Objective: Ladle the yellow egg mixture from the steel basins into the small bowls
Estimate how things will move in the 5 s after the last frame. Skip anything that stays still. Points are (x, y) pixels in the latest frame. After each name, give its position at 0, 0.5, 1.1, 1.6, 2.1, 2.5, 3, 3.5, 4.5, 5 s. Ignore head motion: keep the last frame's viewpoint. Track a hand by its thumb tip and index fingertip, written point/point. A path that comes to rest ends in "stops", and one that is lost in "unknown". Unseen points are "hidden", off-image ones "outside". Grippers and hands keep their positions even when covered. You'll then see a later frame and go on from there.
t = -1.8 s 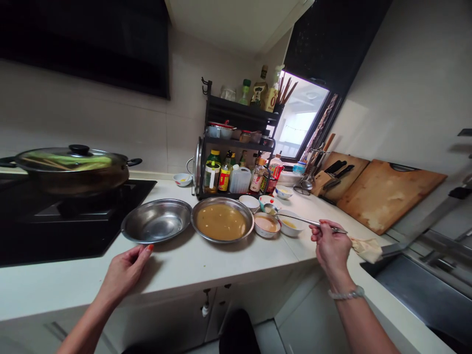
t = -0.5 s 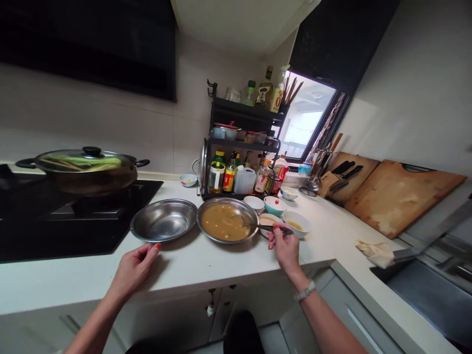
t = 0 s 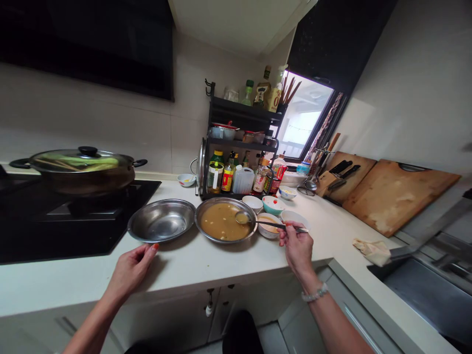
small steel ladle: (268, 223) (293, 222) (312, 226) (261, 225) (256, 226) (266, 224) (289, 220) (317, 227) (257, 226) (267, 225)
right hand: (286, 221)/(288, 222) (314, 222)/(317, 223) (325, 236)/(320, 232) (275, 232)/(271, 230) (275, 223)/(274, 224) (284, 223)/(283, 223) (310, 221)/(313, 222) (331, 231)/(330, 230) (272, 224)/(271, 225) (286, 222)/(286, 223)

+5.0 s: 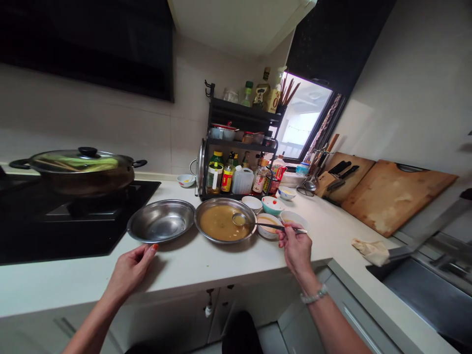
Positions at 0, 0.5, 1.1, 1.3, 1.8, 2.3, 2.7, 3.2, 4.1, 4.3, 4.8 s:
small steel ladle: (266, 225) (307, 223) (304, 222) (272, 221) (250, 225) (263, 225) (278, 224) (317, 225) (252, 226) (257, 226) (266, 225)
right hand: (285, 223)/(286, 223) (326, 223)/(329, 224) (314, 238)/(310, 233) (288, 234)/(283, 230) (264, 224)/(262, 224) (281, 221)/(283, 223) (299, 222)/(301, 223) (334, 225)/(337, 227) (265, 230)/(262, 228) (273, 225)/(272, 225) (285, 222)/(286, 223)

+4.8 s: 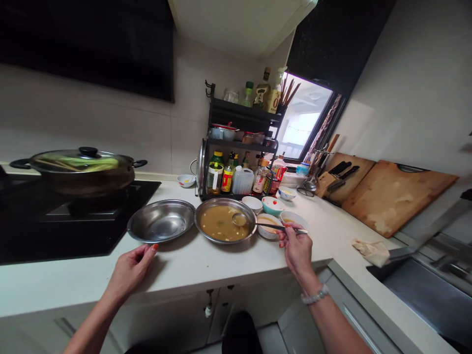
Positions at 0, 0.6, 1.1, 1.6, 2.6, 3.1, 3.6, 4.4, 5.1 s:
small steel ladle: (266, 225) (307, 223) (314, 226) (260, 224) (270, 224) (311, 223) (314, 224) (259, 228) (277, 223)
right hand: (285, 222)/(286, 224) (326, 224)/(329, 224) (325, 238)/(320, 233) (273, 230)/(268, 228) (289, 222)/(291, 223) (330, 223)/(333, 225) (325, 240)/(321, 235) (275, 225)/(274, 226) (298, 223)/(301, 223)

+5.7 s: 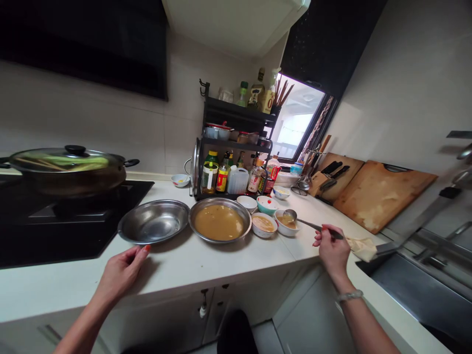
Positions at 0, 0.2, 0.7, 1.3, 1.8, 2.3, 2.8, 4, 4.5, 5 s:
small steel ladle: (310, 224) (304, 220) (253, 226) (259, 225) (279, 220) (312, 225) (271, 220) (265, 223) (308, 222) (300, 219)
right hand: (323, 227)/(322, 226) (314, 235)/(309, 231) (265, 232)/(262, 229) (277, 222)/(278, 223) (299, 221)/(301, 221) (324, 228)/(325, 227) (289, 231)/(284, 227) (283, 221)/(285, 222) (326, 222)/(330, 224) (311, 233)/(306, 228)

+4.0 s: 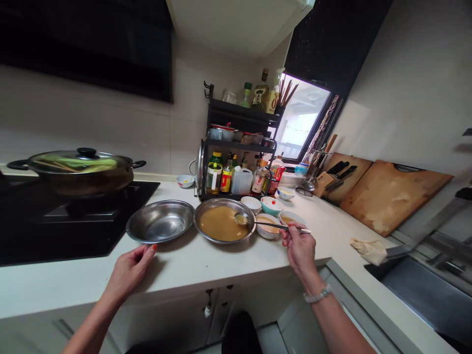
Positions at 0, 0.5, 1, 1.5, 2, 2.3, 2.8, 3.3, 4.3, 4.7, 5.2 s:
small steel ladle: (269, 224) (314, 224) (305, 220) (250, 228) (260, 226) (266, 225) (314, 224) (310, 221) (260, 227) (266, 225) (306, 223)
right hand: (288, 222)/(290, 223) (333, 224)/(336, 225) (317, 235)/(312, 230) (263, 230)/(260, 229) (278, 223)/(279, 225) (286, 222)/(287, 224) (333, 224)/(336, 225) (323, 239)/(318, 234) (278, 224)/(278, 225) (284, 222)/(285, 224) (325, 223)/(328, 224)

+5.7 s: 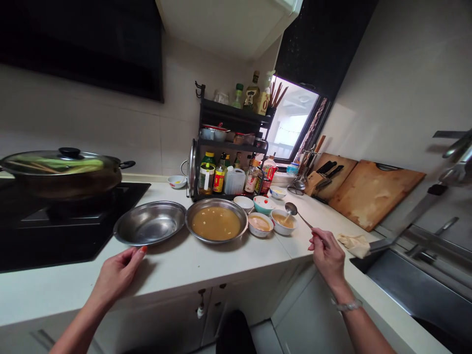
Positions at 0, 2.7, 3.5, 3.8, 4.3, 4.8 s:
small steel ladle: (305, 220) (253, 188) (254, 199) (255, 200) (268, 188) (262, 190)
left hand: (146, 249)/(132, 269) (155, 259)/(152, 270) (185, 250)/(184, 264) stops
right hand: (315, 235)/(310, 231) (268, 193)/(264, 192) (268, 194)/(264, 201) (269, 196)/(264, 201) (280, 185)/(279, 188) (275, 197)/(269, 197)

